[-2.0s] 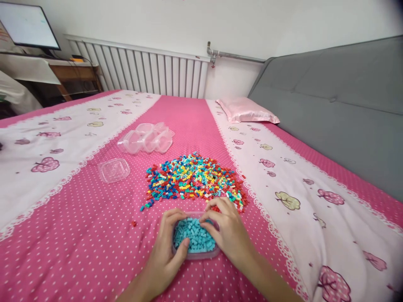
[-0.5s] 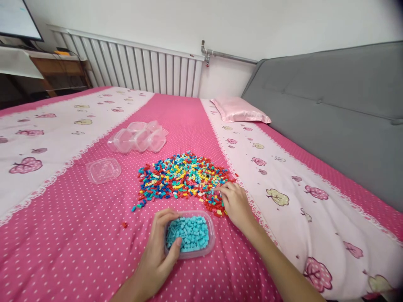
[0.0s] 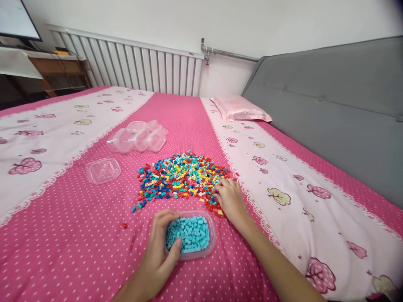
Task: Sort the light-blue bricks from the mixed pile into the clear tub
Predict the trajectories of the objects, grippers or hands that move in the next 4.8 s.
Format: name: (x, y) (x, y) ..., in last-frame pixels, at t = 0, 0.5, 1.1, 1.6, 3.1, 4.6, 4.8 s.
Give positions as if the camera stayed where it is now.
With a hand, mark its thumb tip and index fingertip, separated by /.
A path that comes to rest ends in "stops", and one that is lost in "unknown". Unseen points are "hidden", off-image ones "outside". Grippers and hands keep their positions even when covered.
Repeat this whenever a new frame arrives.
small light-blue brick: hidden (212, 208) (204, 221) (204, 221) (206, 224) hidden hidden
right hand: (214, 193)/(213, 195) (214, 202)/(212, 207) (208, 220)/(206, 225) (208, 221)/(207, 224) (207, 223)/(211, 230) (211, 191)/(209, 191) (211, 193)/(209, 193)

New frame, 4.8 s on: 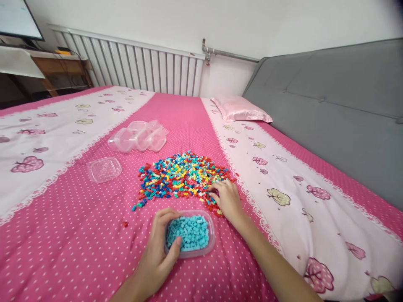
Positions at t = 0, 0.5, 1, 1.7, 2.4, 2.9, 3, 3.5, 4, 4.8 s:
small light-blue brick: hidden hidden hidden (207, 193) (202, 232) hidden hidden hidden hidden hidden
right hand: (211, 192)/(209, 192) (211, 195)/(210, 194) (211, 195)/(207, 192) (210, 193)/(206, 193) (203, 233)/(203, 233) (200, 244)/(202, 246) (200, 243)/(203, 247) (200, 244)/(201, 248) (200, 241)/(204, 250) (202, 234)/(200, 240)

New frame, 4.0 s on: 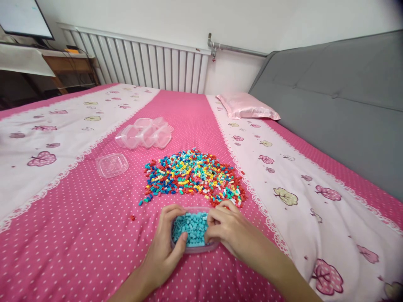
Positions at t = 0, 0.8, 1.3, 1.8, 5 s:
left hand: (182, 230)/(184, 215) (183, 231)/(184, 215) (171, 236)/(183, 217) (170, 240)/(182, 215) unknown
right hand: (205, 236)/(209, 245) (207, 230)/(205, 235) (197, 226)/(195, 229) (184, 236)/(175, 240) unknown

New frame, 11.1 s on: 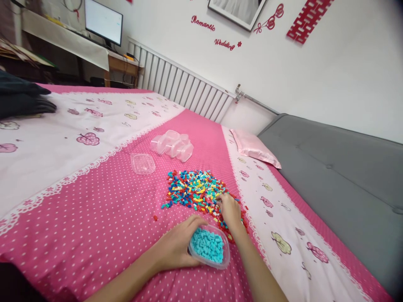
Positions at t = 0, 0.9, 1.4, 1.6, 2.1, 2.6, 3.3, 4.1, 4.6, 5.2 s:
small light-blue brick: hidden hidden hidden (226, 200) (216, 235) (212, 241) (221, 238) hidden hidden hidden
left hand: (204, 263)/(210, 227) (204, 261)/(209, 228) (204, 263)/(209, 228) (204, 264)/(209, 228) (212, 267)/(211, 228) (210, 238)/(208, 241) (205, 234)/(207, 237) (196, 235)/(201, 234) (198, 230)/(202, 234) (212, 238)/(215, 242)
right hand: (216, 201)/(218, 200) (216, 204)/(216, 203) (216, 199)/(218, 200) (223, 197)/(224, 201) (218, 239)/(216, 242) (214, 245)/(211, 245) (222, 239)/(219, 241) (219, 243)/(215, 245) stops

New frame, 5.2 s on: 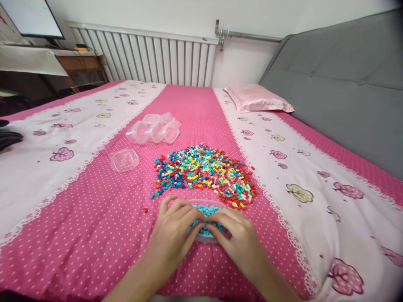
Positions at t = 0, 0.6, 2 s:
left hand: (200, 220)/(204, 223) (186, 207)/(188, 208) (202, 224)/(208, 224)

